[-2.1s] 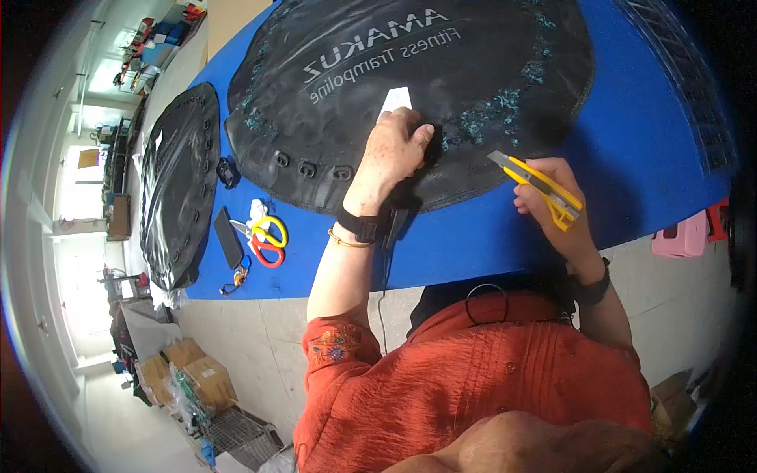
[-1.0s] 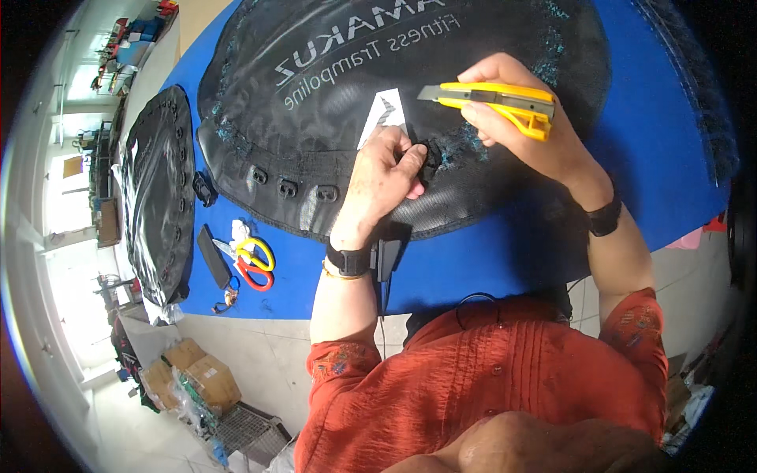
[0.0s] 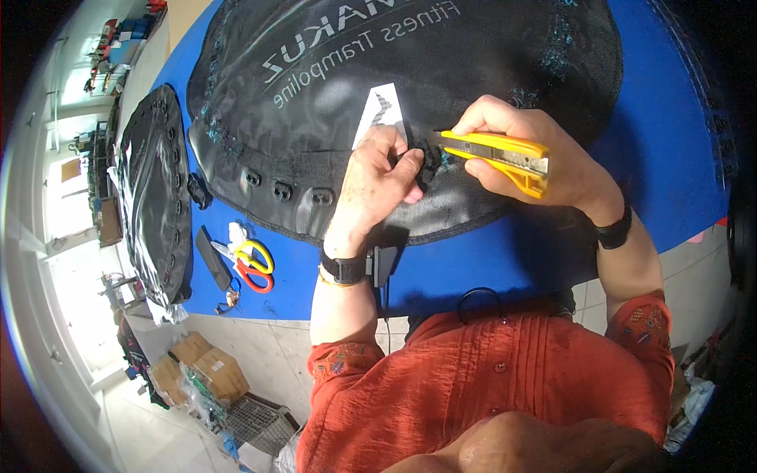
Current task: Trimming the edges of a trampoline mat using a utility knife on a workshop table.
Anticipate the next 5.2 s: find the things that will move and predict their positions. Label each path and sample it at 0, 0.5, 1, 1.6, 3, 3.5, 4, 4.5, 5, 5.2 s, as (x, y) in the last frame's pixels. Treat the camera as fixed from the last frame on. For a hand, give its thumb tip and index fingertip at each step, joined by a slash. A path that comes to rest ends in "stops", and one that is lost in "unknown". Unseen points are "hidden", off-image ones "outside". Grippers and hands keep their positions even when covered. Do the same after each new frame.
yellow utility knife: (499, 156) (500, 162) (505, 166) (506, 168) (496, 172) (497, 182) (502, 184) (505, 168) (498, 176) (501, 182)
right hand: (475, 174)/(473, 143) (479, 180)/(479, 149) (482, 187)/(480, 154) (484, 186)/(481, 159) (475, 181)/(465, 150) (475, 191)/(475, 159) (480, 193)/(481, 163) (480, 186)/(479, 157) (474, 190)/(472, 157) (479, 195)/(476, 164)

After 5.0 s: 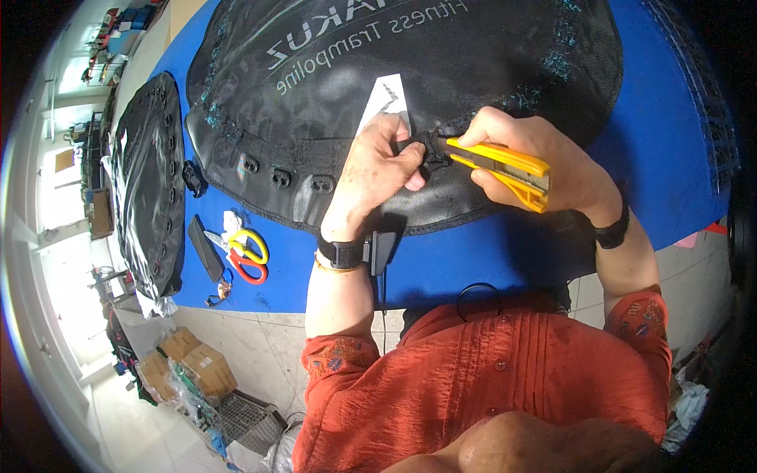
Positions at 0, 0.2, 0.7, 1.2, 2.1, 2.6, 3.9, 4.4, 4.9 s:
yellow utility knife: (503, 166) (505, 172) (509, 159) (499, 156) (495, 173) (500, 179) (509, 162) (509, 144) (503, 144)
right hand: (478, 179)/(477, 147) (483, 184)/(482, 153) (480, 174)/(479, 144) (474, 167)/(470, 136) (471, 183)/(476, 151) (477, 190)/(481, 158) (477, 182)/(478, 147) (475, 156)/(466, 129) (470, 156)/(459, 127)

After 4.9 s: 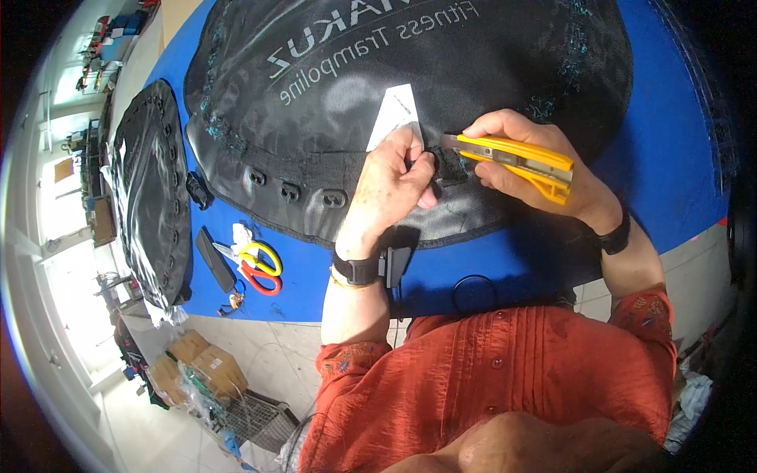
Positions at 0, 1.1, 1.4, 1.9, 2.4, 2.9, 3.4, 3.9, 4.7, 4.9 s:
yellow utility knife: (517, 160) (512, 189) (517, 197) (516, 180) (510, 180) (513, 193) (516, 194) (518, 184) (510, 176) (510, 187)
right hand: (484, 172)/(473, 142) (482, 193)/(477, 163) (486, 201)/(487, 174) (484, 182)/(480, 152) (478, 184)/(475, 151) (482, 195)/(483, 167) (487, 198)/(487, 172) (486, 193)/(487, 168) (478, 184)/(471, 151) (479, 190)/(470, 160)

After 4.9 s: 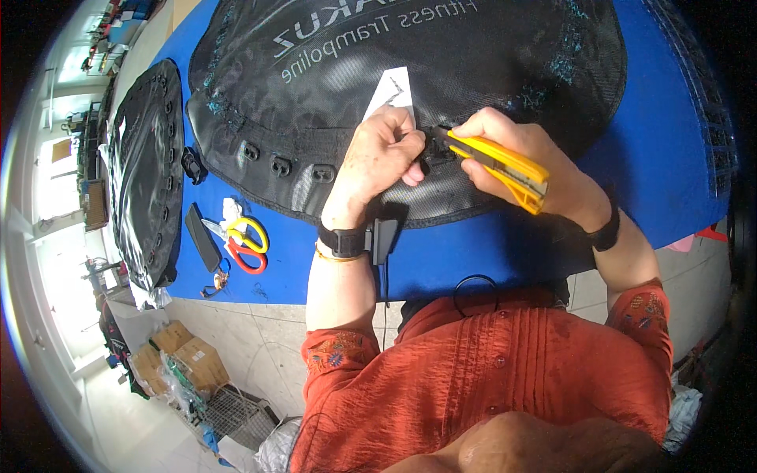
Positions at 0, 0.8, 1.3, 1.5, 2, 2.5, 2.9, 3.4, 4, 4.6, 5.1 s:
yellow utility knife: (502, 164) (506, 158) (510, 150) (505, 148) (501, 150) (497, 165) (500, 169) (505, 169) (504, 153) (496, 153) (497, 164)
right hand: (471, 167)/(463, 137) (476, 167)/(472, 142) (476, 160)/(467, 128) (473, 160)/(463, 125) (467, 160)/(463, 125) (462, 171)/(460, 138) (468, 177)/(467, 146) (475, 175)/(469, 151) (470, 166)/(466, 134) (462, 163)/(458, 130) (468, 176)/(459, 145)

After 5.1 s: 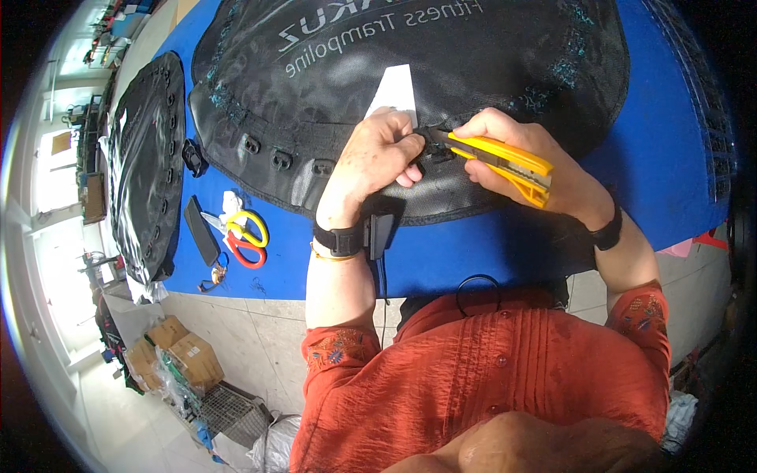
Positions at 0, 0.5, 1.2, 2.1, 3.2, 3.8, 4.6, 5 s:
yellow utility knife: (503, 162) (512, 173) (511, 149) (501, 155) (512, 171) (515, 159) (499, 147) (502, 157)
right hand: (473, 173)/(465, 141) (482, 186)/(480, 158) (480, 164)/(470, 135) (470, 165)/(464, 131) (483, 188)/(479, 158) (484, 177)/(472, 151) (468, 159)/(462, 129) (470, 171)/(468, 144)

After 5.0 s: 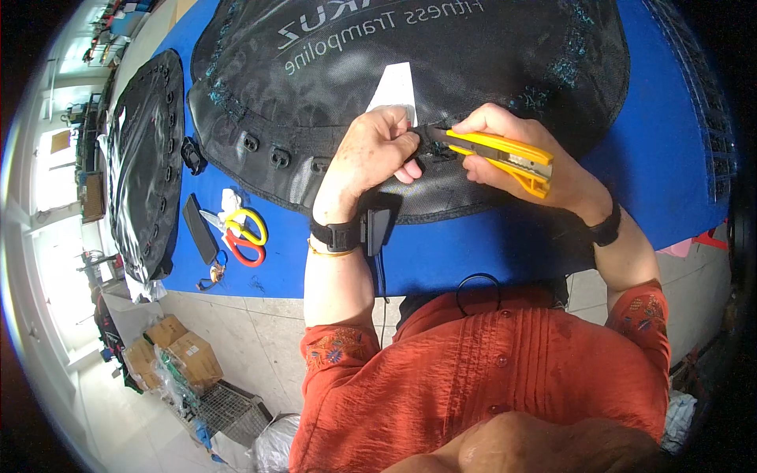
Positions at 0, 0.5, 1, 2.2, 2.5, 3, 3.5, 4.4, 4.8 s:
yellow utility knife: (503, 155) (509, 167) (510, 166) (526, 106) (525, 108) (522, 136) (517, 139) (510, 143) (509, 144)
left hand: (419, 138)/(406, 145) (418, 137)/(402, 144) (416, 139)/(399, 140) (449, 168)/(430, 149) (422, 139)/(415, 142) (420, 143)/(425, 139) (429, 140)/(415, 148) (420, 141)/(406, 153) (414, 149)/(401, 159)
right hand: (471, 169)/(468, 142) (481, 183)/(470, 157) (482, 179)/(471, 153) (495, 107)/(487, 89) (494, 111)/(486, 93) (490, 151)/(481, 132) (485, 155)/(476, 133) (480, 160)/(471, 138) (478, 162)/(478, 139)

